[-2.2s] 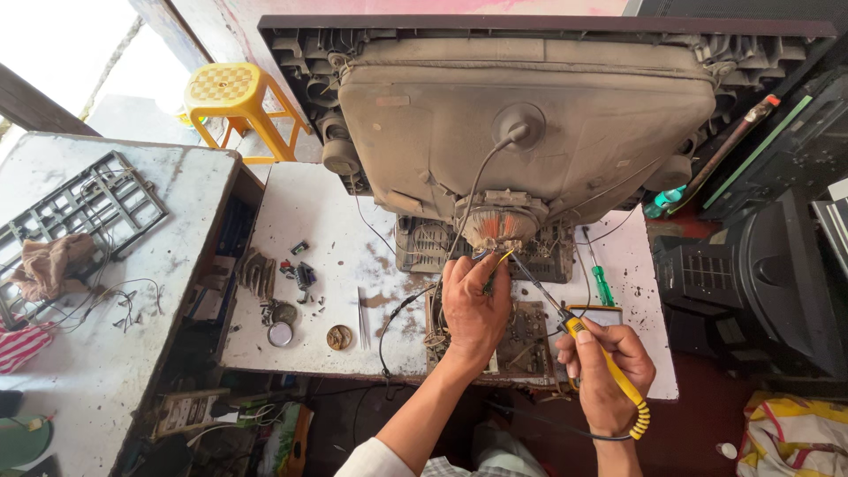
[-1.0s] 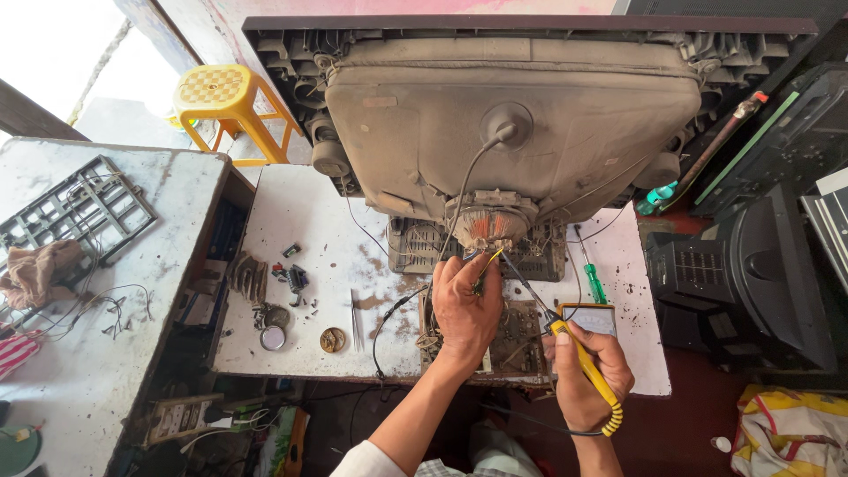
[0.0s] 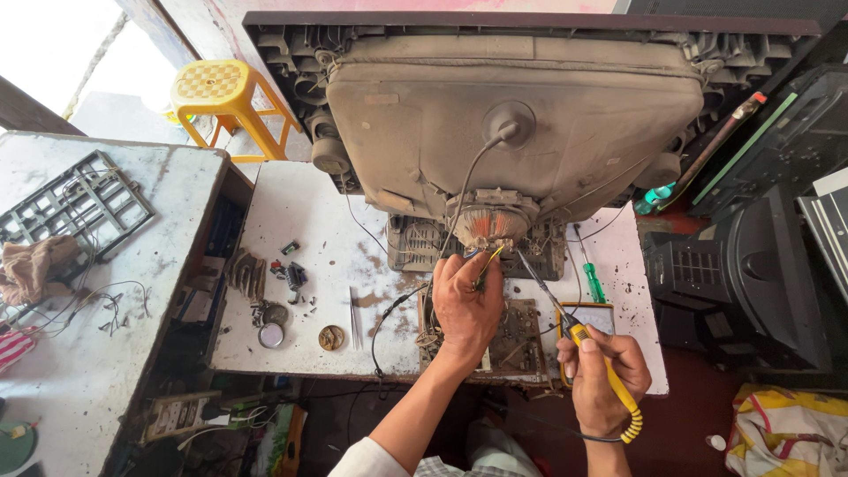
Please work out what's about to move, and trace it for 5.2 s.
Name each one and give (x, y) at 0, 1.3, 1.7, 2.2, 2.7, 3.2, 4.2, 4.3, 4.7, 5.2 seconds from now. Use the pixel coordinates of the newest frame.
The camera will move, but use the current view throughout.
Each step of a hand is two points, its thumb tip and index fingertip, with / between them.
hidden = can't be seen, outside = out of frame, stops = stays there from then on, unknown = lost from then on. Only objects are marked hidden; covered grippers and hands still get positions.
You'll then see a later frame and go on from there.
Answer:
yellow soldering iron: (580, 335) (599, 348) (601, 348) (594, 348) (578, 337) (574, 332) (552, 342) (549, 341) stops
yellow wire: (496, 253) (508, 263) (512, 259) (505, 255) stops
right hand: (588, 341)/(587, 336) (609, 355)/(612, 347) (613, 357)/(616, 348) (605, 355)/(607, 349) (597, 335)/(588, 343) (597, 329)/(587, 338) (568, 341)/(561, 348) (566, 342)/(558, 348) (560, 343)/(557, 348) (559, 340)/(555, 350)

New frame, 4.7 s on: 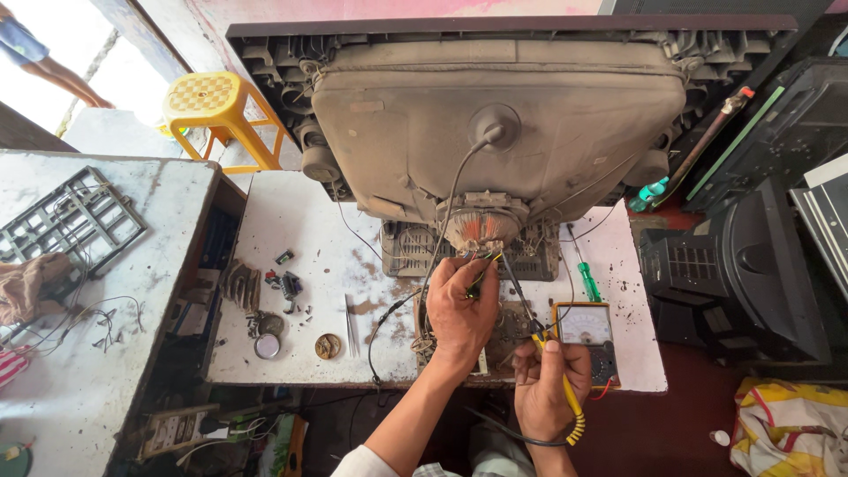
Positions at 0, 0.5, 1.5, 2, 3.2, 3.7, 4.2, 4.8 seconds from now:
yellow soldering iron: (541, 341) (538, 340) (539, 339) (540, 340) (555, 343) (565, 351) (563, 354) (558, 371)
right hand: (553, 345)/(550, 350) (551, 342)/(548, 352) (552, 340)/(547, 353) (554, 339)/(550, 350) (572, 344)/(568, 352) (585, 355)/(579, 357) (583, 357)/(576, 361) (562, 389)/(580, 370)

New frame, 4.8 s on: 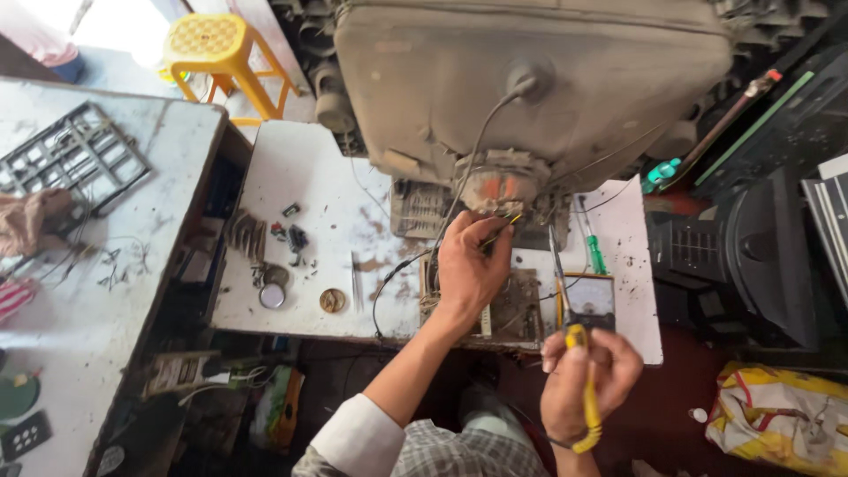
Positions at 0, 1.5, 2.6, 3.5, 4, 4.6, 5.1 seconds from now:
yellow soldering iron: (575, 334) (227, 298) (236, 317) stops
yellow wire: (515, 219) (497, 264) stops
black cable: (375, 302) (375, 302) (376, 338) (372, 339) (363, 344) (364, 351) (364, 351)
beige power cord: hidden hidden (544, 376) (559, 362) (532, 378) stops
left hand: (508, 230)/(505, 220) (227, 314)/(223, 303) (388, 366)/(388, 362) (369, 383)/(373, 368) (356, 386)/(358, 374) (397, 392)/(384, 371) (436, 380)/(422, 325)
right hand: (577, 352)/(596, 335) (479, 433)/(477, 415) (543, 396)/(547, 384) (563, 378)/(560, 370) (529, 402)/(538, 391) (539, 387)/(540, 380) (574, 365)/(596, 354)

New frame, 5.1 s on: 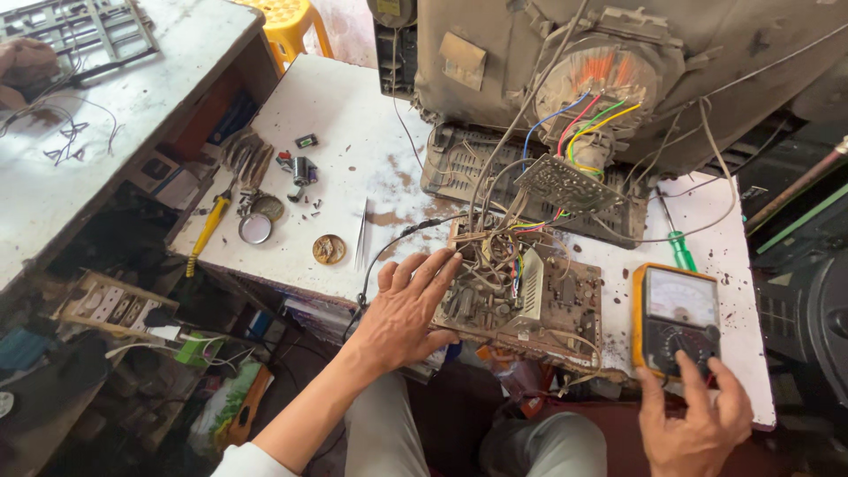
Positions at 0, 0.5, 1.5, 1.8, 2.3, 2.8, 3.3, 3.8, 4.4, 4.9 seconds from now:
yellow soldering iron: (217, 212) (217, 212) (217, 212) (217, 212) (217, 212) (217, 212) (217, 212) (217, 212) (201, 220) (294, 268)
large green circuit board: (522, 288) (524, 269) (558, 325) (534, 307) (528, 274) (515, 278) (515, 288) (543, 273) (538, 295) (547, 291)
left hand: (452, 343)/(452, 255) (476, 363)/(466, 264) (462, 365)/(457, 237) (469, 268)/(447, 222) (441, 333)/(439, 355) (494, 373)/(496, 345) (492, 362)/(501, 334) (496, 354)/(498, 333) (478, 365)/(488, 344) (479, 368)/(490, 345)
right hand: (641, 374)/(679, 362) (517, 344)/(531, 334) (678, 347)/(679, 359) (647, 276)/(659, 305) (622, 256)/(630, 286) (603, 268)/(605, 288) (624, 270)/(613, 293) (490, 363)/(492, 351) (193, 268)/(189, 252) (319, 261)/(322, 259)

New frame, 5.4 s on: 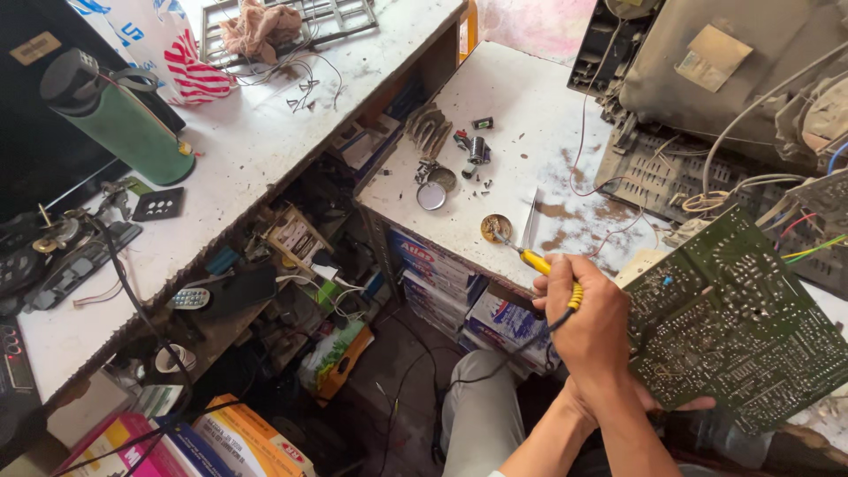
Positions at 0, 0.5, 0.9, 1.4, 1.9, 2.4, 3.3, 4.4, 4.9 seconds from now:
yellow soldering iron: (535, 262) (691, 366) outside outside outside outside outside outside outside
large green circuit board: (726, 325) (742, 310) (741, 324) (749, 325) (751, 324) (742, 324) (776, 335) (768, 332) (766, 332)
left hand: (631, 368)/(636, 345) (639, 348)/(678, 348) (658, 342)/(709, 336) (665, 345)/(711, 338) (669, 347)/(713, 337) (676, 368)/(692, 351) (712, 363)/(719, 359) (724, 357)/(731, 356) (724, 356)/(733, 355)
right hand: (556, 259)/(546, 257) (825, 411)/(731, 358) outside outside/(803, 475) outside/(801, 476) outside outside outside outside

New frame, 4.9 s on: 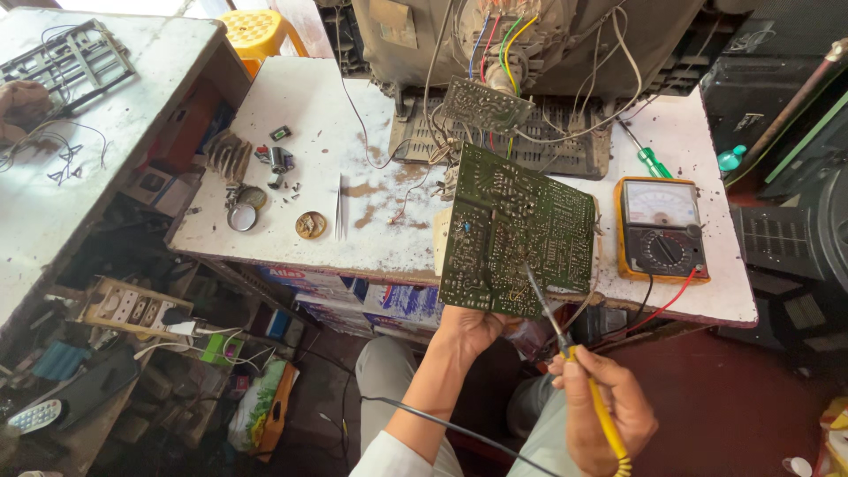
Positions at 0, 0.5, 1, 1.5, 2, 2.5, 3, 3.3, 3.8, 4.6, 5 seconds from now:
yellow soldering iron: (575, 355) (586, 349) (574, 345) (572, 345) (572, 345) (571, 345) (656, 378) (643, 372) (577, 362) (537, 358) (553, 352)
large green circuit board: (517, 235) (516, 235) (512, 234) (512, 235) (511, 235) (510, 236) (500, 237) stops
left hand: (496, 266)/(504, 262) (493, 268)/(502, 263) (489, 268)/(498, 262) (487, 269)/(496, 261) (488, 270)/(496, 262) (487, 269)/(493, 262) (473, 271)/(480, 263) (471, 275)/(474, 265) stops
right hand: (573, 367)/(578, 351) (606, 352)/(592, 349) (595, 345)/(580, 342) (593, 344)/(578, 341) (592, 343)/(577, 340) (591, 344)/(577, 341) (672, 378)/(653, 374) (663, 377)/(647, 370) (590, 372)/(587, 357) (531, 367)/(541, 350) (560, 360)/(560, 345)

